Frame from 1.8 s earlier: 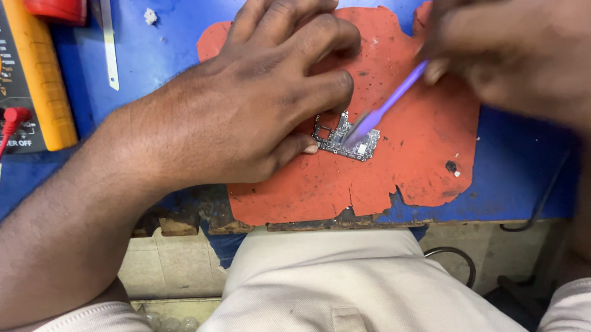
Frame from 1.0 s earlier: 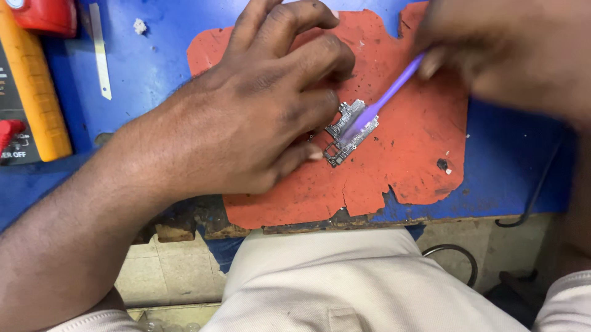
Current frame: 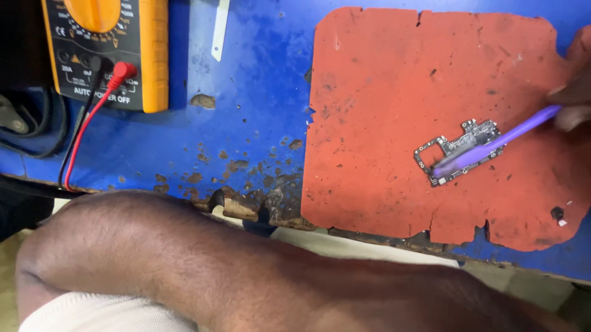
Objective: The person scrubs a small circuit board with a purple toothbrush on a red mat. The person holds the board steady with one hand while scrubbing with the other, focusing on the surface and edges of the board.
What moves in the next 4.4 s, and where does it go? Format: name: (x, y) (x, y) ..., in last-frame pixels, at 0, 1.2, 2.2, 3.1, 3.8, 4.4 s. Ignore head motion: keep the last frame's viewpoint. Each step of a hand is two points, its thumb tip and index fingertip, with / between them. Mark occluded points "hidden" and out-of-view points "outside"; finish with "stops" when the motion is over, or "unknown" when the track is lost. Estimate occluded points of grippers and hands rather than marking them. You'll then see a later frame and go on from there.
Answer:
purple toothbrush: (503, 140) (453, 134) (474, 114) (460, 130) (480, 113) (467, 133)
left hand: outside (413, 173)/(481, 121) (399, 170)/(468, 122) (387, 159)/(460, 115) (391, 151)/(462, 122) (391, 148)/(462, 119)
right hand: (530, 95)/(527, 94) (546, 91)/(540, 85) (550, 85)/(562, 77) (562, 97)/(549, 87) (572, 86)/(561, 84) (561, 99)/(562, 96)

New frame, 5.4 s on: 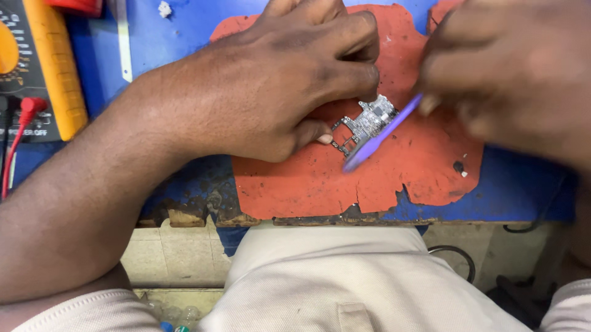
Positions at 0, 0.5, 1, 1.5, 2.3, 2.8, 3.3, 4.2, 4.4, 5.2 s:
purple toothbrush: (388, 130) (421, 103) (394, 135) (415, 83) (399, 94) (397, 95) (395, 99) (421, 80) (389, 116) (425, 92)
right hand: (459, 93)/(441, 84) (462, 68)/(447, 69) (446, 90)/(439, 79) (465, 45)/(452, 49) (454, 56)/(442, 62) (457, 59)/(443, 59) (450, 62)/(435, 64) (470, 46)/(443, 43) (470, 69)/(450, 70) (479, 58)/(444, 61)

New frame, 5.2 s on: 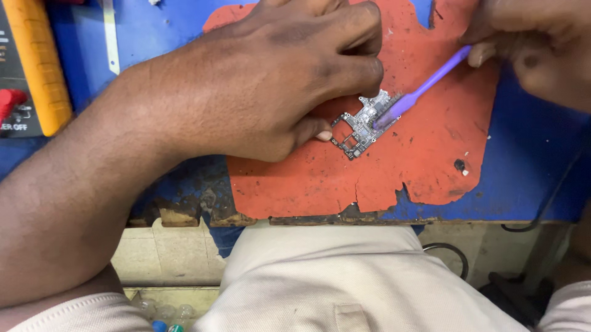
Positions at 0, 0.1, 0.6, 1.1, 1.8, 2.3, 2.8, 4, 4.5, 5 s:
purple toothbrush: (425, 87) (395, 115) (409, 99) (389, 120) (385, 104) (395, 90) (399, 85) (373, 112) (417, 71) (381, 109)
right hand: (481, 52)/(445, 55) (481, 68)/(450, 69) (458, 63)/(451, 61) (467, 71)/(453, 73) (461, 62)/(447, 64) (455, 45)/(446, 59) (460, 45)/(448, 54) (449, 66)/(444, 66) (446, 61)/(439, 59) (455, 62)/(447, 65)

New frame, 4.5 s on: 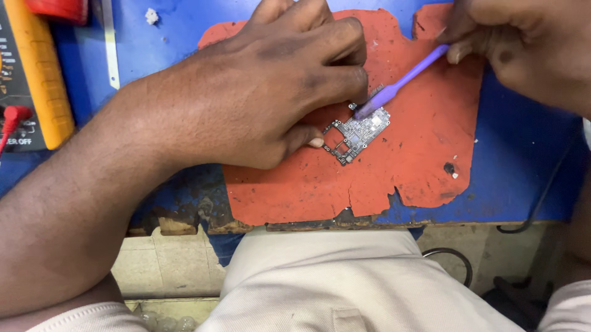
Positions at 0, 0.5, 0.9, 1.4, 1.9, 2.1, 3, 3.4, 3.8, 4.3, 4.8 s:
purple toothbrush: (404, 80) (373, 117) (396, 104) (380, 126) (400, 111) (378, 127) (397, 86) (368, 106) (366, 115) (394, 84) (359, 126)
right hand: (432, 71)/(424, 69) (442, 71)/(433, 74) (445, 66)/(440, 68) (459, 80)/(438, 80) (447, 72)/(438, 73) (455, 80)/(442, 81) (447, 54)/(428, 55) (448, 73)/(432, 73) (446, 80)/(433, 81) (446, 52)/(430, 57) (439, 90)/(420, 83)

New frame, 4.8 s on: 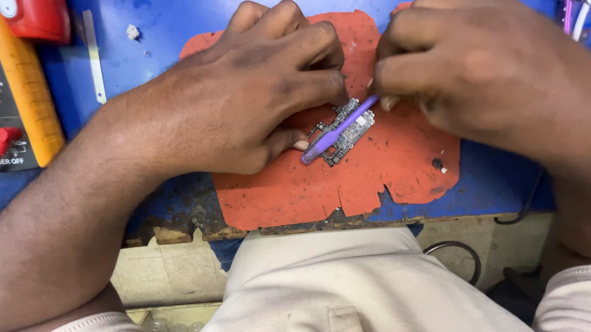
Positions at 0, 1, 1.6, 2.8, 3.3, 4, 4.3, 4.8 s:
purple toothbrush: (344, 125) (350, 119) (364, 100) (380, 84) (352, 118) (355, 113) (348, 122) (378, 86)
right hand: (421, 86)/(401, 80) (430, 77)/(411, 76) (425, 66)/(413, 67) (418, 53)/(409, 56) (423, 76)/(415, 76) (429, 74)/(415, 73) (428, 84)/(410, 80) (430, 59)/(409, 59)

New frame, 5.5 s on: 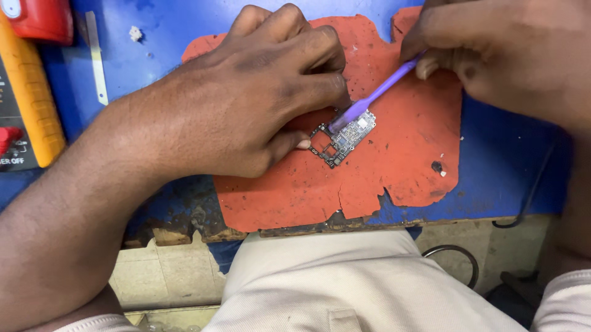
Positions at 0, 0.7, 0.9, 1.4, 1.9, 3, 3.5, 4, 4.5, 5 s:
purple toothbrush: (376, 94) (378, 92) (349, 123) (376, 95) (348, 123) (374, 98) (359, 131) (386, 106) (361, 129) (376, 118)
right hand: (420, 66)/(400, 62) (422, 62)/(411, 64) (426, 87)/(403, 80) (426, 74)/(407, 71) (423, 87)/(401, 82) (432, 73)/(410, 71) (444, 87)/(416, 85) (436, 72)/(409, 72) (439, 97)/(410, 91) (449, 86)/(422, 84)

